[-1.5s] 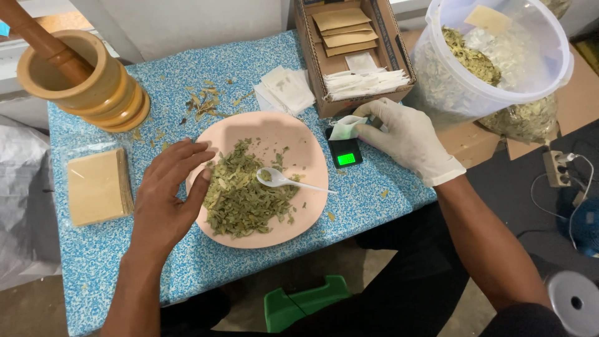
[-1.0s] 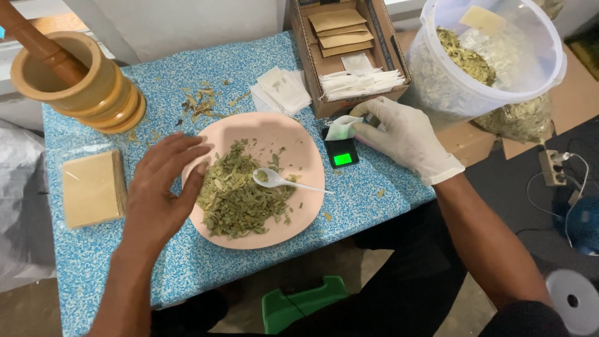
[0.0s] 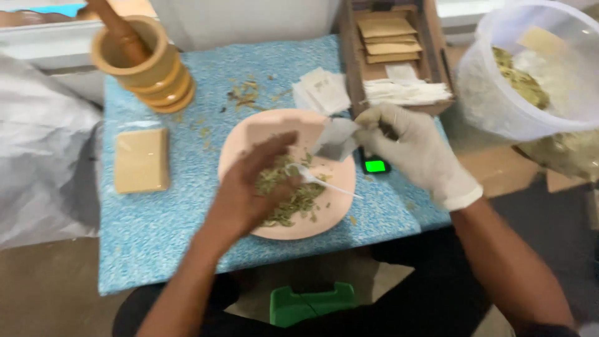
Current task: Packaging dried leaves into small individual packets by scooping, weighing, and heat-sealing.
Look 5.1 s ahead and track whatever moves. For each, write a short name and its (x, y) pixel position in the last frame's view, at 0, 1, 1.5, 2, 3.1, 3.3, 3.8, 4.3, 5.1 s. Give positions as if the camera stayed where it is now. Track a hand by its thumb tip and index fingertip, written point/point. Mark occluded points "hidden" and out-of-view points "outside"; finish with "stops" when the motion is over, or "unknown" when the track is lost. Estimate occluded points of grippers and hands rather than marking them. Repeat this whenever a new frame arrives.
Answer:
white filter tea bag: (336, 139) (256, 166) (265, 176) (270, 176) (267, 185) (268, 180) (269, 179) (266, 184) (236, 163)
white plastic spoon: (323, 183) (312, 177) (313, 155) (306, 165) (297, 173) (298, 171) (297, 178) (292, 179) (310, 163)
left hand: (301, 180)/(295, 136) (258, 184)/(247, 140) (267, 198)/(260, 146) (272, 200)/(264, 145) (246, 203)/(251, 150) (269, 221)/(249, 147) (253, 184)/(260, 165) (258, 189)/(257, 173) (221, 172)/(215, 165)
right hand: (358, 136)/(355, 134) (320, 190)/(329, 178) (333, 164)/(328, 160) (318, 172)/(314, 155) (307, 173)/(295, 172) (307, 170)/(298, 171) (308, 174)/(295, 172) (299, 177)/(288, 172) (321, 170)/(320, 162)

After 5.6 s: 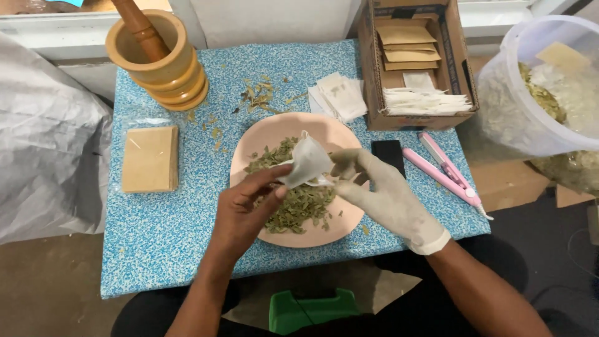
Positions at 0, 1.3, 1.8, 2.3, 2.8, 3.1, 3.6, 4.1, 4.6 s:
white filter tea bag: (307, 161) (398, 144) (397, 145) (397, 144) (344, 162) (316, 165) (298, 159) (275, 150) (341, 181)
left hand: (286, 191)/(288, 171) (248, 179)/(248, 157) (254, 140)/(259, 113) (269, 140)/(275, 115) (326, 183)/(325, 148) (312, 175)/(317, 161) (287, 164)/(291, 151) (262, 155)/(274, 146) (322, 186)/(334, 176)
right hand: (326, 188)/(330, 158) (405, 150)/(408, 134) (407, 147)/(409, 134) (405, 146)/(406, 134) (364, 159)/(356, 151) (337, 156)/(318, 137) (360, 165)/(357, 150) (335, 189)/(333, 179) (359, 196)/(355, 156)

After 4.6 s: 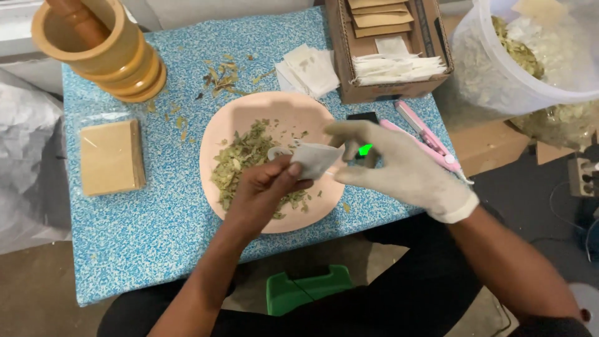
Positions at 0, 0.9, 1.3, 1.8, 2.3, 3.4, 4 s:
white filter tea bag: (315, 160) (370, 117) (371, 117) (372, 116) (373, 116) (370, 116) (370, 132)
left hand: (295, 167)/(308, 155) (251, 155)/(260, 134) (247, 152)/(255, 132) (247, 154)/(254, 133) (248, 155)/(256, 134) (250, 157)/(256, 136) (249, 160)/(254, 139)
right hand: (332, 174)/(327, 133) (377, 114)/(382, 107) (378, 120)/(383, 106) (375, 122)/(381, 107) (374, 121)/(381, 107) (382, 118)/(384, 113) (385, 142)/(387, 138)

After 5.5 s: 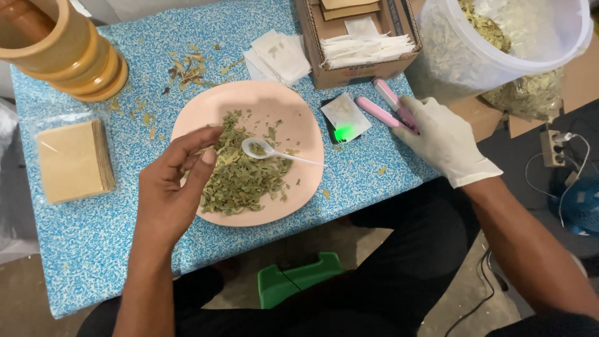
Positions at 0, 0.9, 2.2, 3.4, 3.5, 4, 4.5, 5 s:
left hand: (210, 153)/(215, 132) (204, 154)/(209, 132) (194, 155)/(199, 132) (194, 156)/(199, 133) (192, 155)/(198, 134) (184, 156)/(190, 132) (173, 152)/(177, 130) (175, 154)/(180, 129)
right hand: (395, 134)/(400, 104) (367, 114)/(366, 111) (376, 131)/(373, 93) (373, 121)/(359, 115) (369, 115)/(362, 105) (394, 98)/(390, 101) (390, 112)/(381, 121) (382, 112)/(363, 110)

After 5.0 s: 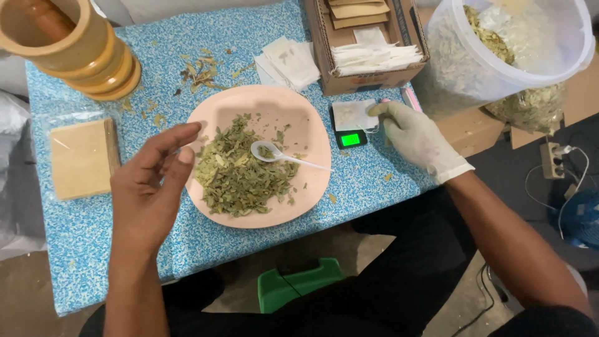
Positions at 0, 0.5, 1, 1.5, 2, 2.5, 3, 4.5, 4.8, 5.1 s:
white filter tea bag: (355, 115) (323, 172) (272, 149) (275, 143) (248, 135) (244, 136) (258, 140) (234, 147) (231, 150) hidden
pink heat-sealing iron: (407, 101) (407, 101) (407, 101) (407, 101) (407, 101) (418, 106) (288, 102) (253, 125) (253, 129) (242, 135)
left hand: (190, 154)/(194, 130) (238, 158)/(282, 156) (259, 162)/(257, 163) (270, 169)/(257, 138) (246, 155)/(227, 120) (239, 154)/(219, 115) (248, 157)/(250, 144) (244, 162)/(233, 133) (241, 159)/(236, 132) (242, 163)/(241, 138)
right hand: (388, 120)/(370, 117) (348, 127)/(341, 159) (293, 99)/(280, 109) (281, 137)/(280, 129) (403, 130)/(424, 118) (417, 151)/(412, 122) (311, 149)/(293, 104) (283, 152)/(269, 126) (282, 155)/(268, 129) (278, 156)/(259, 127)

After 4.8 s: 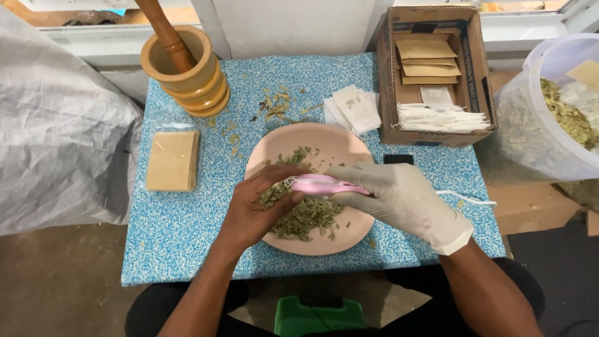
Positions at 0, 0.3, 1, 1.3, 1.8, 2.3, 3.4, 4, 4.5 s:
white filter tea bag: (294, 183) hidden hidden hidden (343, 169) (340, 169) (321, 196) (316, 197) (307, 191)
pink heat-sealing iron: (334, 185) (330, 188) (330, 188) (331, 188) (369, 162) (366, 163) (343, 183) (334, 183) (325, 182)
left hand: (302, 192)/(303, 168) (301, 196)/(306, 175) (304, 202)/(310, 181) (300, 197)/(311, 180) (261, 169)/(275, 160) (277, 181)/(286, 169) (306, 196)/(311, 179) (305, 195)/(311, 182) (305, 193)/(307, 183)
right hand: (337, 195)/(329, 169) (334, 196)/(321, 166) (334, 199)/(324, 173) (333, 198)/(324, 172) (377, 175)/(370, 142) (375, 175)/(365, 146) (351, 197)/(344, 165) (342, 194)/(334, 170) (332, 185)/(326, 176)

